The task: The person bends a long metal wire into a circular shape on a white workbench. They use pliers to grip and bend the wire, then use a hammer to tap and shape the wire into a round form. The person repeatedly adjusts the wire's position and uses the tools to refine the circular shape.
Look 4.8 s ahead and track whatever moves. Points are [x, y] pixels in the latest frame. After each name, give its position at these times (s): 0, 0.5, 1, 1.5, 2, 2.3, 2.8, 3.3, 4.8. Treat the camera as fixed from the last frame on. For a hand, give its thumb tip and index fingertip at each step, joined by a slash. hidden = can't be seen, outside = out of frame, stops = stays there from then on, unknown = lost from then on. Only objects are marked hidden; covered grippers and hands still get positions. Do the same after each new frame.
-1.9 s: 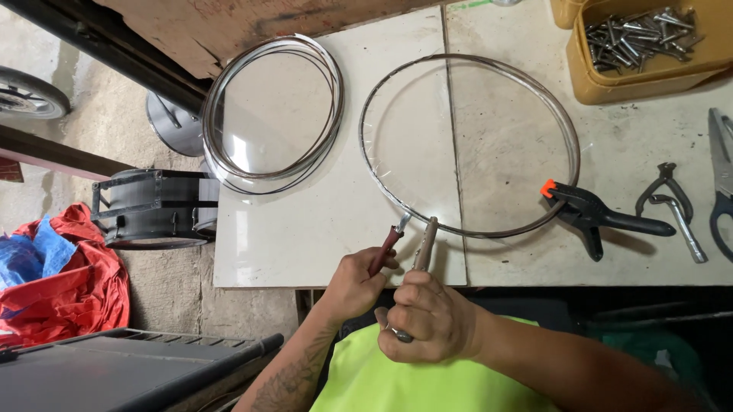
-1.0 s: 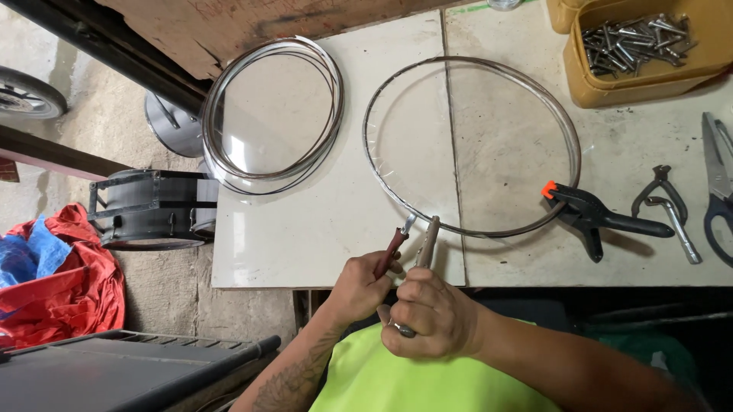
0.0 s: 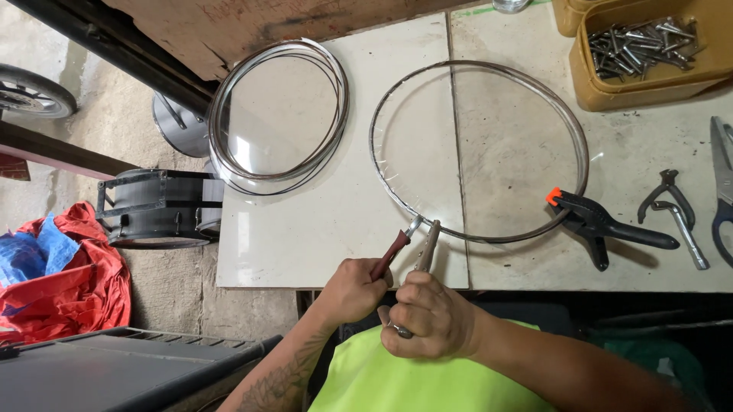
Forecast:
metal hoop with clear film: [479, 151] [479, 157] [478, 161] [481, 159] [478, 162] [478, 162] [477, 167] [477, 167] [459, 166]
red-handled pliers: [399, 245] [392, 245] [389, 244] [389, 240] [384, 238] [384, 235] [378, 237] [371, 235] [337, 232]
silver locking pliers: [424, 263] [431, 275] [432, 283] [431, 277] [436, 284] [434, 284] [438, 290] [433, 289] [411, 267]
black spring clamp with orange tips: [596, 221] [600, 224] [600, 226] [602, 226] [602, 228] [600, 230] [602, 233] [601, 235] [551, 238]
left hand: [376, 285]/[382, 289] [373, 281]/[375, 287] [372, 282]/[391, 275] [379, 284]/[390, 281] [369, 275]/[381, 278] [374, 276]/[384, 276] [364, 276]/[383, 264] [360, 267]/[356, 275] [416, 281]/[416, 244]
right hand: [387, 308]/[390, 330] [393, 318]/[402, 340] [395, 328]/[407, 350] [395, 321]/[405, 340] [398, 330]/[412, 350] [396, 327]/[409, 346] [397, 337]/[412, 357] [395, 334]/[406, 351] [423, 319]/[432, 277]

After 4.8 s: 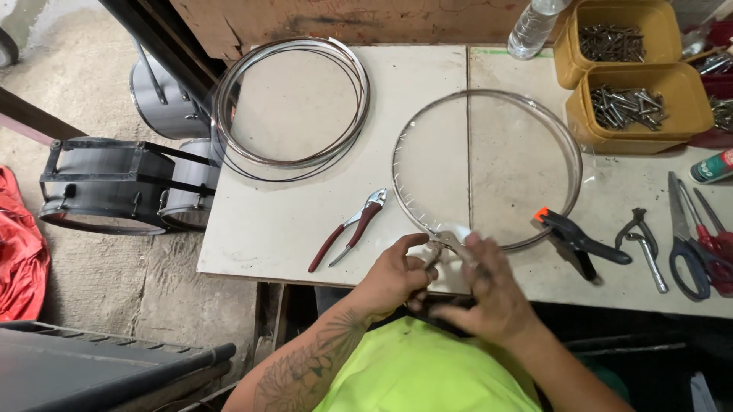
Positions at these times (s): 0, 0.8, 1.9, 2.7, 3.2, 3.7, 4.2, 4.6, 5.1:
metal hoop with clear film: [488, 171] [498, 147] [529, 112] [479, 170] [468, 166] [467, 169] [485, 169] stops
silver locking pliers: [435, 259] [377, 238] [377, 235] [376, 232] [370, 234] stops
black spring clamp with orange tips: [574, 240] [624, 223] hidden [586, 225] [569, 234] [563, 234] [581, 238] [583, 241] [573, 243]
left hand: [436, 274]/[431, 241] [362, 266]/[359, 236] [363, 258]/[360, 234] [381, 254]/[382, 237] [438, 239]/[440, 237] [428, 232]/[435, 237] [444, 228]/[448, 238] [448, 231]/[453, 244] [447, 229]/[446, 241]
right hand: [432, 315]/[466, 265] [520, 213]/[529, 199] [607, 169]/[638, 135] [482, 245]/[485, 240] [481, 279]/[490, 275] [470, 260]/[478, 237] [472, 250]/[481, 245] [472, 241]/[485, 245] [464, 239]/[473, 245]

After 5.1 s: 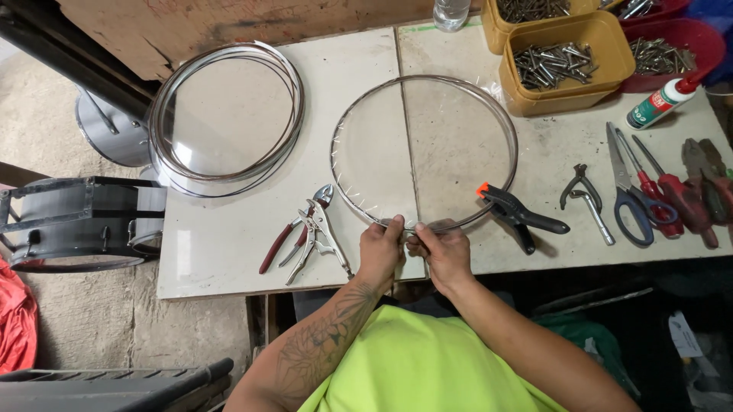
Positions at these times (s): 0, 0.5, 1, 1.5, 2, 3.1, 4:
silver locking pliers: [320, 237] [320, 237] [320, 237] [321, 233] [324, 236] [393, 259] [374, 261]
black spring clamp with orange tips: [514, 213] [522, 210] stops
left hand: [397, 218]/[398, 230] [404, 214]/[403, 230] [408, 225]/[403, 242] [362, 268]/[317, 235] [343, 278]/[302, 233] [395, 303]/[403, 288] [377, 309]/[368, 260]
right hand: [415, 225]/[426, 230] [412, 221]/[418, 233] [416, 221]/[420, 235] [411, 217]/[412, 230] stops

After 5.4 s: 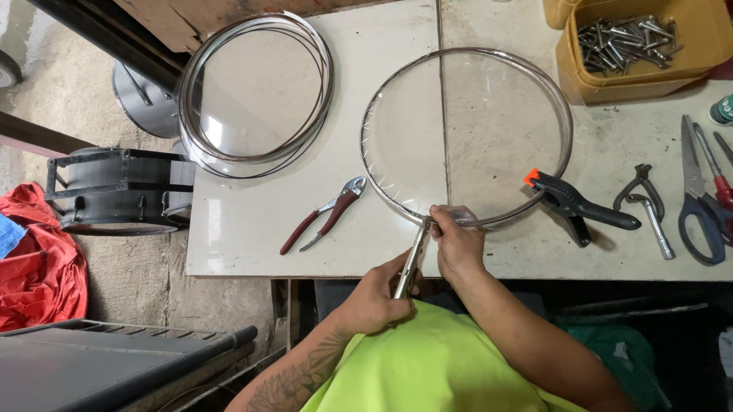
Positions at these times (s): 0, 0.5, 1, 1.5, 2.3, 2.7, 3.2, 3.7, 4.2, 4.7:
red-handled pliers: [328, 213] [328, 213] [328, 213] [328, 213] [328, 213] [335, 208] [359, 211] [337, 222] [330, 225] [370, 212]
silver locking pliers: [412, 260] [417, 258] [417, 259] [407, 250] [415, 256] [429, 261] [435, 256] [442, 267] [444, 270] [448, 273]
black spring clamp with orange tips: [570, 203] [570, 201] [570, 201] [561, 203] [566, 209] [576, 216] [581, 213] [577, 216] [581, 221] [591, 220]
left hand: [411, 309]/[421, 253] [415, 307]/[425, 253] [417, 310]/[430, 279] [408, 293]/[414, 276] [359, 226]/[346, 194] [329, 235]/[317, 220] [373, 236]/[385, 233] [320, 251]/[325, 237] [308, 227]/[311, 224] [363, 225]/[355, 230]
right hand: [428, 205]/[440, 212] [431, 204]/[443, 214] [429, 203]/[441, 215] [432, 246]/[441, 233] [382, 297]/[376, 317] [391, 305]/[400, 330] [392, 300]/[405, 325] [399, 314]/[418, 336] [401, 313]/[417, 339] [405, 319]/[420, 345]

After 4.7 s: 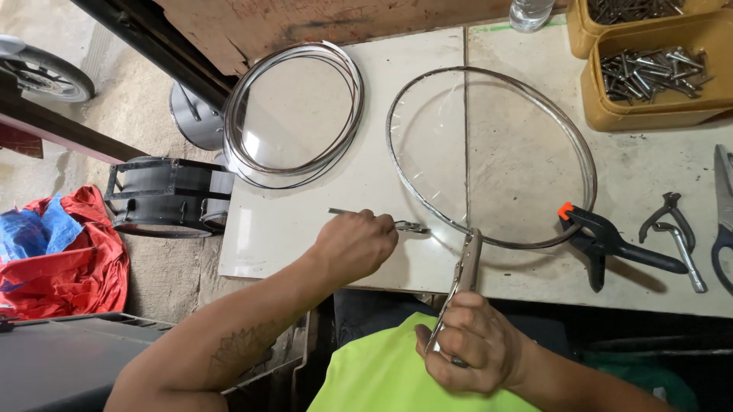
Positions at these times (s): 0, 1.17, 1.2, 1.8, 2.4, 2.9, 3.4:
red-handled pliers: [392, 225] [441, 245] [442, 245] [450, 242] [425, 252] [396, 248] [422, 239]
silver locking pliers: [463, 285] [467, 283] [467, 283] [464, 285] [456, 288] [467, 275] [477, 275]
black spring clamp with orange tips: [605, 240] [619, 239] [620, 239] [619, 239] [608, 250] [613, 248] [617, 247]
left hand: [385, 238]/[377, 242] [409, 258]/[413, 259] [410, 257]/[413, 258] [413, 251]/[415, 255] [421, 260]/[408, 254] [388, 280]/[392, 268] [408, 275]/[430, 245]
right hand: [419, 326]/[432, 351] [423, 329]/[436, 358] [423, 328]/[436, 358] [422, 330]/[436, 360] [410, 330]/[422, 352] [418, 318]/[432, 335] [426, 322]/[449, 343]

